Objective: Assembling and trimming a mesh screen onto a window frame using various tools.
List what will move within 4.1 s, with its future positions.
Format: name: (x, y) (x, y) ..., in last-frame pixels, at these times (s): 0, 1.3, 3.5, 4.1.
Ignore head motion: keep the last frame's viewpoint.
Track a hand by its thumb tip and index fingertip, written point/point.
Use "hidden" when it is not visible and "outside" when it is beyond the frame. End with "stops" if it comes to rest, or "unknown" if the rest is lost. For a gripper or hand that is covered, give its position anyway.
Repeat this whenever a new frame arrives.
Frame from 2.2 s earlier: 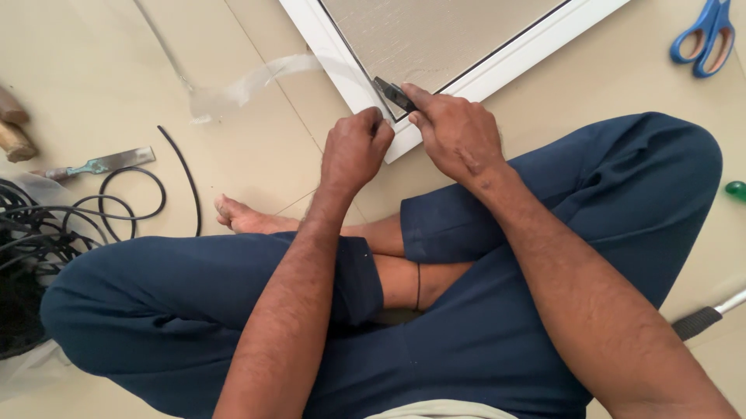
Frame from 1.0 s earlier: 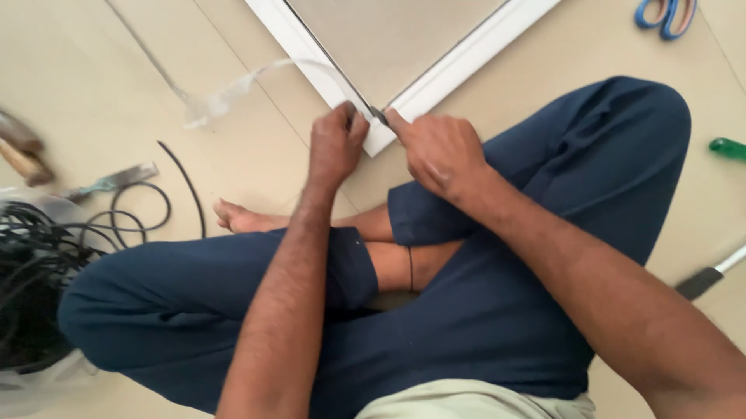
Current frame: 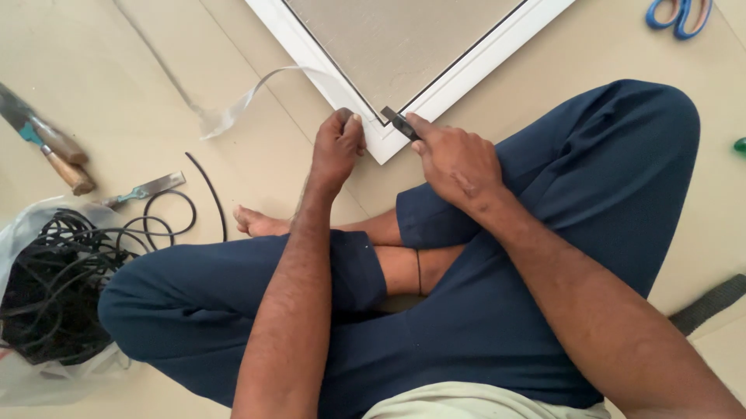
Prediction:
black utility knife with orange end: (401, 125) (398, 123) (415, 102) (459, 53)
white window frame with mesh screen: (399, 44) (399, 44) (399, 44) outside
long translucent mesh offcut strip: (212, 121) (207, 125) hidden outside
left hand: (357, 114)/(360, 134) (330, 107)/(338, 121) unknown
right hand: (415, 142)/(410, 111) (410, 143)/(406, 112) (425, 122)/(438, 104) (463, 48)/(466, 43)

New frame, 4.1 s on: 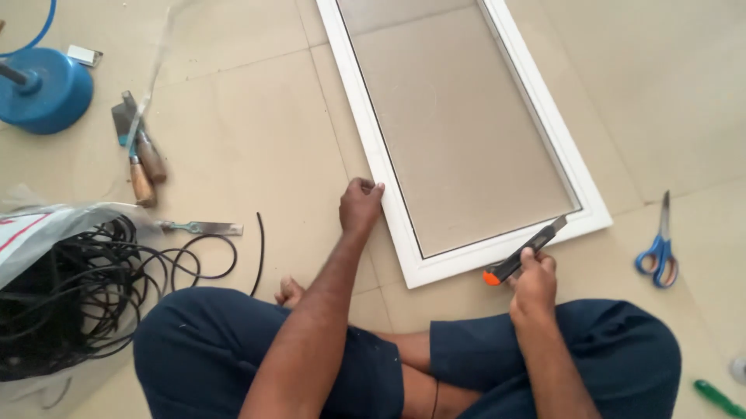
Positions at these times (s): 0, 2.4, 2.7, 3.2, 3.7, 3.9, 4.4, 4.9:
black utility knife with orange end: (525, 251) hidden (398, 186) (273, 122) (251, 89) (243, 88) (236, 86) (236, 89)
white window frame with mesh screen: (457, 122) (364, 153) (335, 138) (295, 110) stops
short translucent mesh offcut strip: hidden (294, 80) (287, 88) (269, 79) (249, 61) (271, 63) stops
left hand: (383, 186)/(371, 186) (240, 109)/(228, 101) (245, 94)/(226, 89) (223, 82)/(222, 85) (219, 83)/(219, 90) stops
right hand: (530, 250)/(529, 249) (555, 271)/(563, 250) (403, 202)/(407, 181) (278, 129)/(283, 120) (258, 96)/(260, 78) (253, 94)/(250, 80) (249, 95)/(243, 78) (252, 97)/(244, 81)

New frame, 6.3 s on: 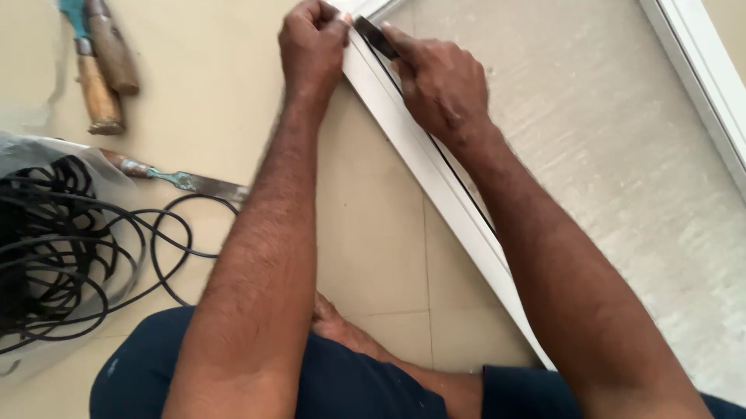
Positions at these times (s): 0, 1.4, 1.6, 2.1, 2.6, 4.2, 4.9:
black utility knife with orange end: (377, 38) (402, 102) (403, 132) (466, 169) (452, 123) (506, 250) (455, 285)
left hand: (343, 12)/(341, 27) outside outside (280, 5)/(281, 16) (372, 72)/(365, 72) outside/(242, 14) unknown
right hand: (400, 63)/(392, 28) (424, 122)/(411, 85) (430, 152)/(415, 118) (477, 201)/(467, 165) (461, 139)/(463, 100) (530, 270)/(514, 239) (472, 305)/(476, 284)

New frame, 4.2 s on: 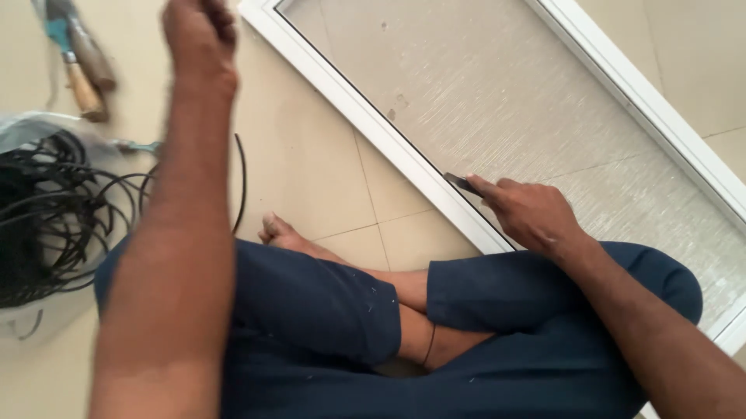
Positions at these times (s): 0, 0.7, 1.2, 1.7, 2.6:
black utility knife with orange end: (465, 185) (424, 221) (430, 175) (466, 166) (483, 174)
short translucent mesh offcut strip: hidden hidden hidden (93, 101) (65, 69)
right hand: (487, 197)/(471, 175) (440, 235)/(442, 218) (442, 193)/(446, 164) (472, 186)/(483, 168) (487, 190)/(497, 175)

